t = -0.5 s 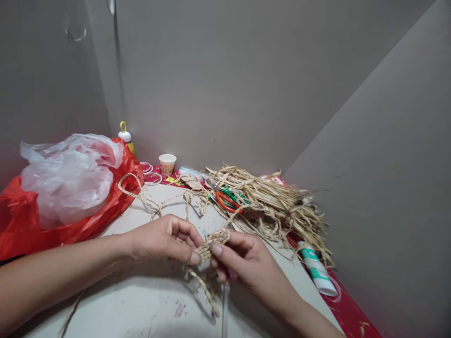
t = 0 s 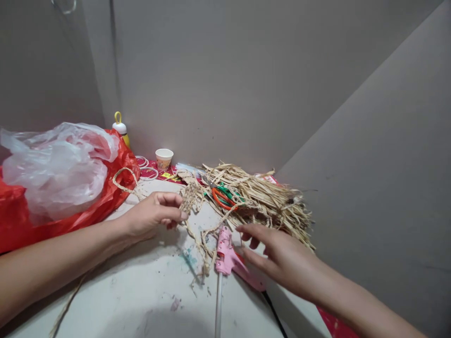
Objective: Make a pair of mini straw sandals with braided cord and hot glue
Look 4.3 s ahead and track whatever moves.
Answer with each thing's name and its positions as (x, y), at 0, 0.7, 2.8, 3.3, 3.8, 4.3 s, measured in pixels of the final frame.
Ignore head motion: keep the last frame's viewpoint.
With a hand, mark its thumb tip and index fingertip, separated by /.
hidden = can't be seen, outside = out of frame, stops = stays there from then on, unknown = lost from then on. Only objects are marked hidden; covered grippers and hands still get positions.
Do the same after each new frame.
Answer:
braided straw sandal sole with trailing cord: (189, 199) (179, 210) (186, 212) (187, 216) (190, 217) (189, 222)
pink hot glue gun: (231, 258) hidden hidden hidden (240, 258) (240, 262)
left hand: (190, 219)/(183, 214) (194, 223)/(191, 220) (195, 220)/(190, 222) (194, 226)/(189, 226) (193, 223)/(189, 221) (193, 225)/(187, 222)

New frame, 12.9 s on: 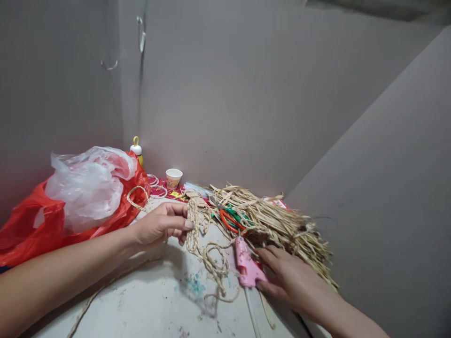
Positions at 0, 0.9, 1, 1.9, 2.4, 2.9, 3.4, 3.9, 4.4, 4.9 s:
braided straw sandal sole with trailing cord: (192, 225) (190, 249) (191, 253) (191, 227) (204, 249) (215, 280) (219, 290) (221, 305) (221, 310) (220, 314)
pink hot glue gun: (247, 265) (244, 275) stops
left hand: (195, 228)/(192, 227) (190, 254)/(185, 250) (191, 259)/(188, 255) (195, 222)/(188, 226) (209, 254)/(209, 248) (218, 284)/(212, 284) (221, 300)/(219, 295) (224, 316)/(224, 312) (226, 318)/(227, 315) (222, 325)/(223, 318)
right hand: (261, 275)/(257, 262) (209, 282)/(204, 288) (208, 284)/(204, 293) (214, 267)/(212, 263) (207, 270)/(212, 260) (266, 318)/(254, 308) (248, 299)/(242, 302) (235, 304)/(233, 302) (227, 306)/(228, 308) (232, 323)/(219, 304)

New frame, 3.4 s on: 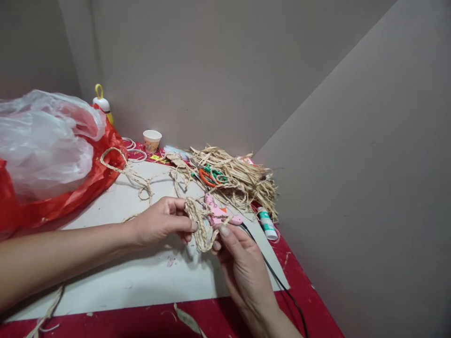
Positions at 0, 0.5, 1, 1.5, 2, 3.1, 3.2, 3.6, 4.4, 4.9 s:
braided straw sandal sole with trailing cord: (199, 225) (201, 235) (201, 238) (199, 240) (198, 242) (216, 228) (228, 226) (251, 228) (228, 140) (251, 168)
left hand: (201, 231)/(199, 229) (203, 241)/(203, 238) (204, 242)/(205, 240) (202, 247)/(202, 243) (205, 238)/(198, 244) (202, 221)/(199, 243) (203, 228)/(184, 252) (229, 193)/(235, 199) unknown
right hand: (221, 226)/(216, 230) (211, 232)/(209, 232) (205, 235)/(206, 237) (208, 244)/(199, 234) (208, 251)/(195, 239) (221, 233)/(220, 233) (238, 232)/(234, 229) (264, 222)/(267, 230) (246, 99)/(238, 107) unknown

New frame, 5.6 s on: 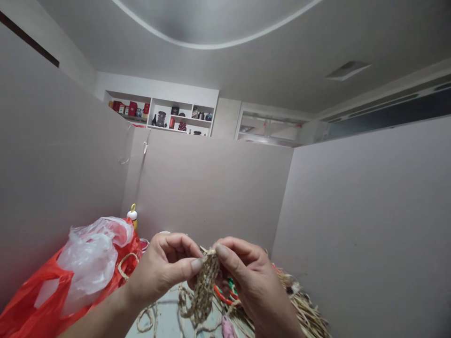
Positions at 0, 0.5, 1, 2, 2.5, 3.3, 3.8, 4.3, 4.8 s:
braided straw sandal sole with trailing cord: (205, 284) (203, 280) (202, 265) (208, 270) (209, 270) (215, 256) (215, 251) (210, 258) (210, 267)
left hand: (206, 262)/(202, 264) (201, 256)/(198, 258) (199, 250)/(195, 252) (203, 253)/(199, 251) (187, 262)/(204, 236) (189, 250)/(192, 227) (213, 274)/(205, 244) (201, 252)/(194, 241) (204, 261)/(196, 242)
right hand: (213, 246)/(209, 263) (225, 233)/(211, 238) (207, 245)/(200, 250) (209, 252)/(214, 215) (211, 251)/(217, 210) (222, 235)/(234, 204) (225, 232)/(238, 205) (217, 238)/(230, 204) (212, 244)/(224, 205)

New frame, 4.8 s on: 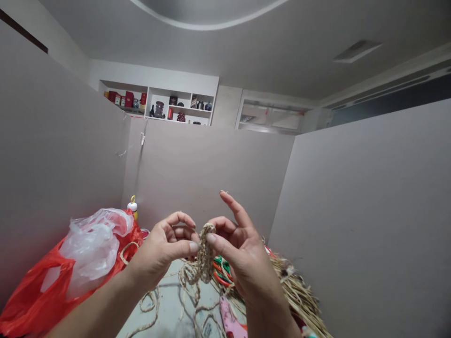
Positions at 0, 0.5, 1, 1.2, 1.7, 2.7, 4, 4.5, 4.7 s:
left hand: (201, 247)/(193, 229) (201, 247)/(191, 230) (198, 241)/(189, 233) (198, 241)/(189, 234) (201, 244)/(196, 240) (189, 224)/(187, 230) (200, 240)/(202, 242) (206, 248)/(205, 248) (198, 237)/(204, 244)
right hand: (209, 231)/(221, 193) (207, 235)/(220, 194) (212, 235)/(216, 202) (205, 244)/(202, 234) (205, 247)/(205, 244) (205, 242)/(205, 242) (207, 242)/(209, 239) (209, 247)/(214, 245) (210, 245)/(213, 243)

